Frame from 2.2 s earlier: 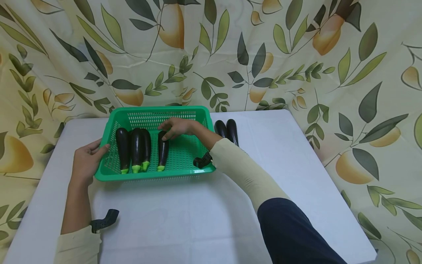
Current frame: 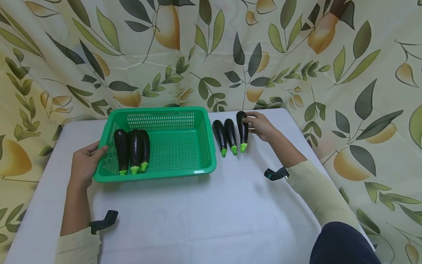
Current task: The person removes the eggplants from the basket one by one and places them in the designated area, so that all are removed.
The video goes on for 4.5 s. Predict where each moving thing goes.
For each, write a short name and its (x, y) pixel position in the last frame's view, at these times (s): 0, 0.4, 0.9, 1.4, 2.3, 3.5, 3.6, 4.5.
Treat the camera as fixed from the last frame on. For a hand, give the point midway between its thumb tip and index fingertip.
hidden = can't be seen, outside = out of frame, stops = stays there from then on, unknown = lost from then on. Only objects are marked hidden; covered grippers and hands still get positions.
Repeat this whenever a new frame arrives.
dark purple eggplant with green stem: (134, 151) (134, 151) (134, 151) (134, 151) (135, 151) (219, 122) (228, 122) (250, 132)
right hand: (251, 117) (251, 123) (253, 114) (185, 110) (145, 139) (225, 101) (233, 101) unknown

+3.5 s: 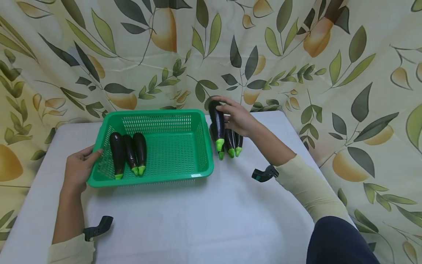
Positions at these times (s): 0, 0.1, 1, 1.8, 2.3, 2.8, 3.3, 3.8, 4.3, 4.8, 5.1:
dark purple eggplant with green stem: (217, 125) (226, 125) (245, 133) stops
dark purple eggplant with green stem: (140, 153) (140, 153) (140, 153) (140, 153) (140, 155) (143, 151) (164, 132) (230, 111) (261, 130) (252, 131) (252, 131)

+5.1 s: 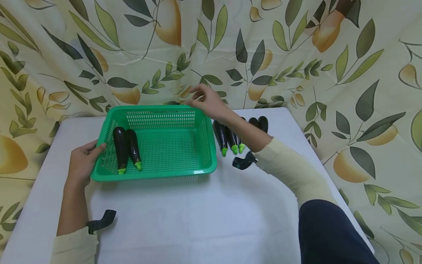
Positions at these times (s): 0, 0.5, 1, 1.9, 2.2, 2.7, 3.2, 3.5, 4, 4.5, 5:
dark purple eggplant with green stem: (120, 150) (121, 150) (125, 143) (223, 119) (264, 119) (277, 131) (272, 132) stops
right hand: (198, 97) (132, 135) (133, 125) (231, 98) (271, 102) (284, 117) (262, 95) (190, 106) (140, 130) (139, 140) unknown

